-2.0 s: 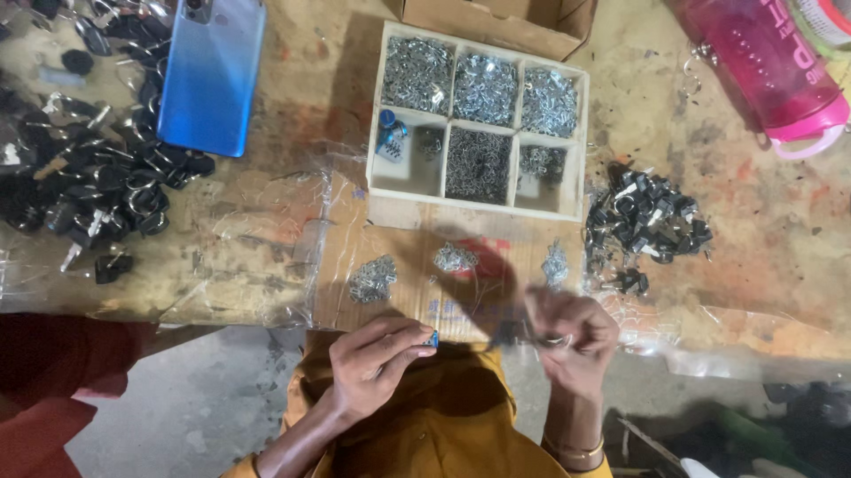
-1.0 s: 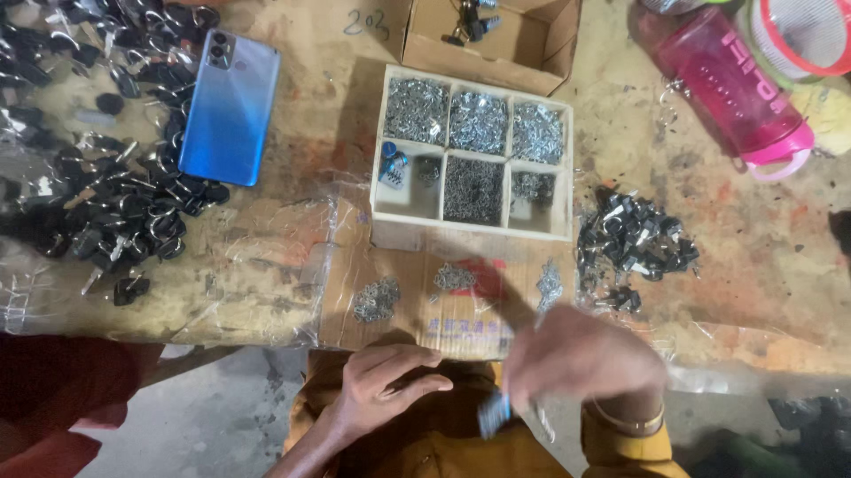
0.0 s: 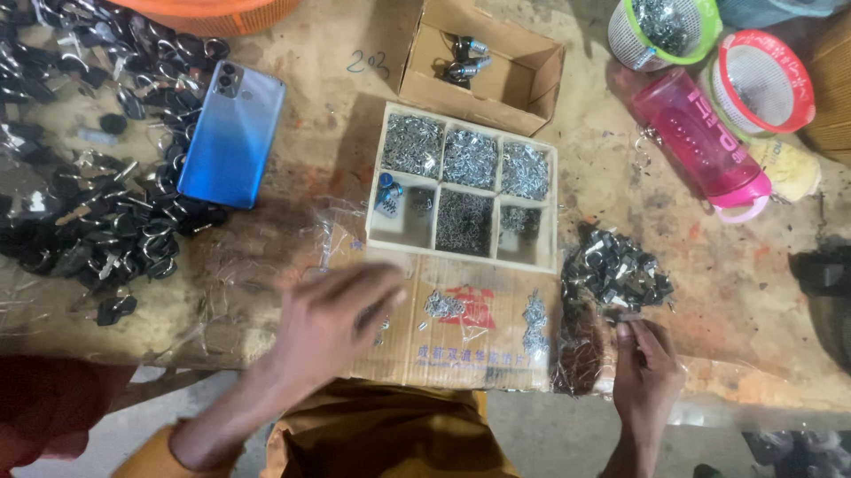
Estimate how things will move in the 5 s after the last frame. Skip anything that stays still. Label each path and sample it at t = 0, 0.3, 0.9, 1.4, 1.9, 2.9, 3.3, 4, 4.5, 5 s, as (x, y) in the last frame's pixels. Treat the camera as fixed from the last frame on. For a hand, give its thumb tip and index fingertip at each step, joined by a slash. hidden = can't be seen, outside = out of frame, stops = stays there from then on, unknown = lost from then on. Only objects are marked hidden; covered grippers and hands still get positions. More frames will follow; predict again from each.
blue-capped lock cylinder: (386, 206) (405, 208) (446, 213) (457, 210) (456, 211) (456, 220) (452, 222) (456, 227) (456, 226) (461, 215)
black-headed keys on ring: (621, 316) (545, 312) (502, 308) stops
left hand: (394, 289)/(396, 284) (372, 221)/(388, 204) (447, 220)/(449, 204) (451, 221)/(457, 199) (450, 223)/(454, 198) (451, 229)/(452, 213) (450, 230)/(452, 217) (452, 234)/(451, 222) (453, 236)/(451, 223) (451, 227)/(454, 212)
right hand: (622, 327)/(622, 310) (563, 315)/(550, 300) (493, 251)/(486, 239) (476, 221)/(475, 209) (482, 209)/(484, 203) (474, 217)/(465, 209) (465, 225)/(461, 212) (466, 229)/(457, 222) (465, 226)/(456, 217) (482, 213)/(481, 201)

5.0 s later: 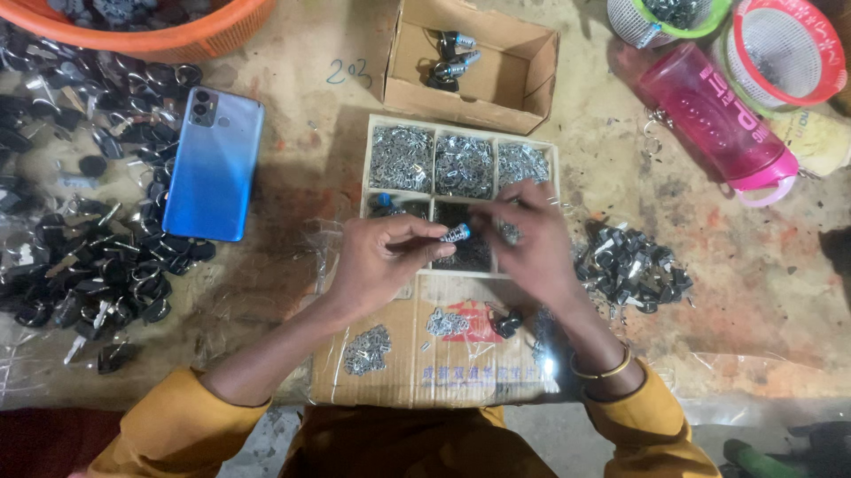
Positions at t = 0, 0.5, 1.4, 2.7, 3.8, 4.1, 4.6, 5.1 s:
blue-capped lock cylinder: (455, 234) (454, 235) (459, 240) (456, 237) (453, 271) (438, 367) (430, 423) (413, 417)
black-headed keys on ring: (507, 323) (507, 323) (507, 323) (507, 323) (501, 340) (536, 337) (514, 311) (510, 305)
left hand: (444, 248)/(446, 232) (444, 247)/(449, 229) (444, 254)/(447, 237) (443, 250)/(443, 238) (436, 284)/(435, 269) (421, 379)/(418, 368) (421, 435)/(415, 420) (405, 430)/(400, 413)
right hand: (478, 227)/(476, 215) (478, 227)/(483, 223) (473, 233)/(464, 226) (467, 233)/(461, 225) (504, 358)/(505, 344) (542, 343)/(546, 337) (524, 322)/(528, 302) (507, 319)/(516, 299)

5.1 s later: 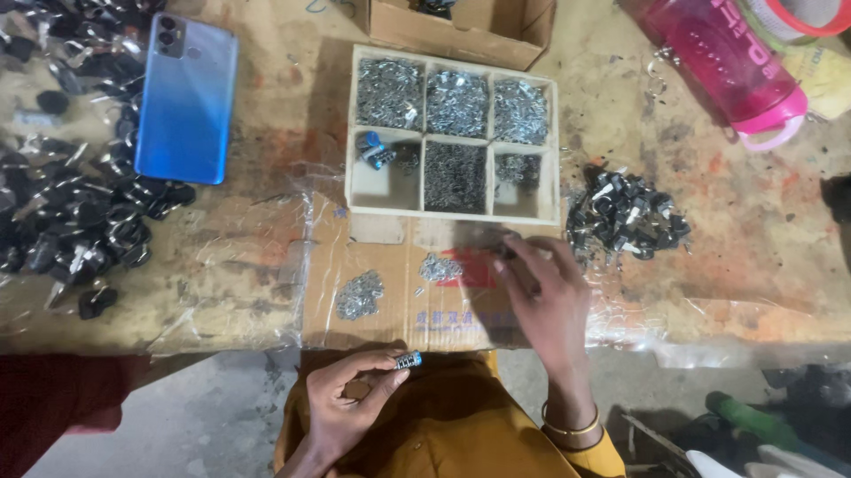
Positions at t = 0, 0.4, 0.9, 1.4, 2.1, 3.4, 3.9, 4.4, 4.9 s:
blue-capped lock cylinder: (407, 360) (360, 346) (378, 348) (397, 346) (411, 340) (406, 339) (400, 340) (407, 338) (410, 338)
left hand: (400, 373)/(394, 356) (355, 362)/(343, 345) (374, 365)/(366, 349) (391, 361)/(384, 342) (404, 355)/(400, 341) (403, 350)/(395, 336) (394, 353)/(386, 335) (400, 355)/(391, 338) (404, 355)/(397, 337)
right hand: (502, 263)/(511, 242) (387, 342)/(384, 307) (414, 365)/(407, 330) (423, 368)/(425, 360) (420, 350)/(432, 329) (416, 347)/(415, 334) (423, 364)/(423, 353) (432, 351)/(434, 343) (431, 347)/(425, 333)

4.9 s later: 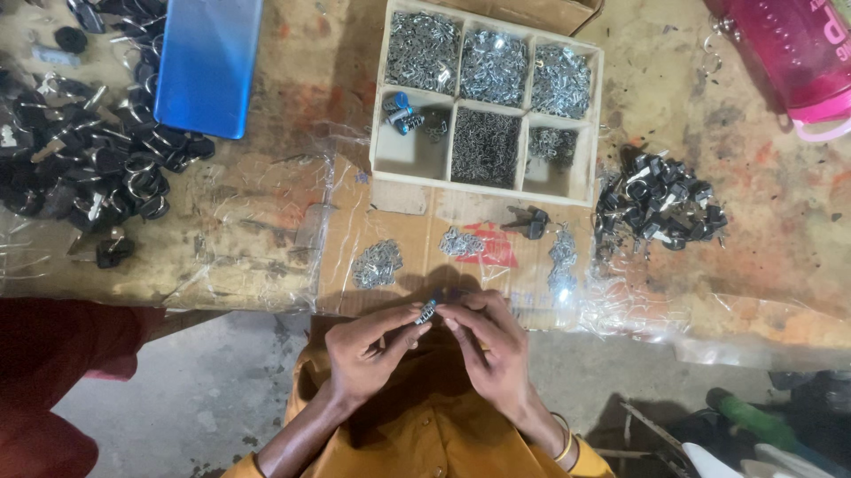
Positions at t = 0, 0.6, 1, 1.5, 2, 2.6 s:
right hand: (447, 323)/(442, 308) (468, 322)/(464, 317) (509, 313)/(538, 281) (468, 354)/(474, 344) (442, 325)/(458, 301) (435, 337)/(438, 323)

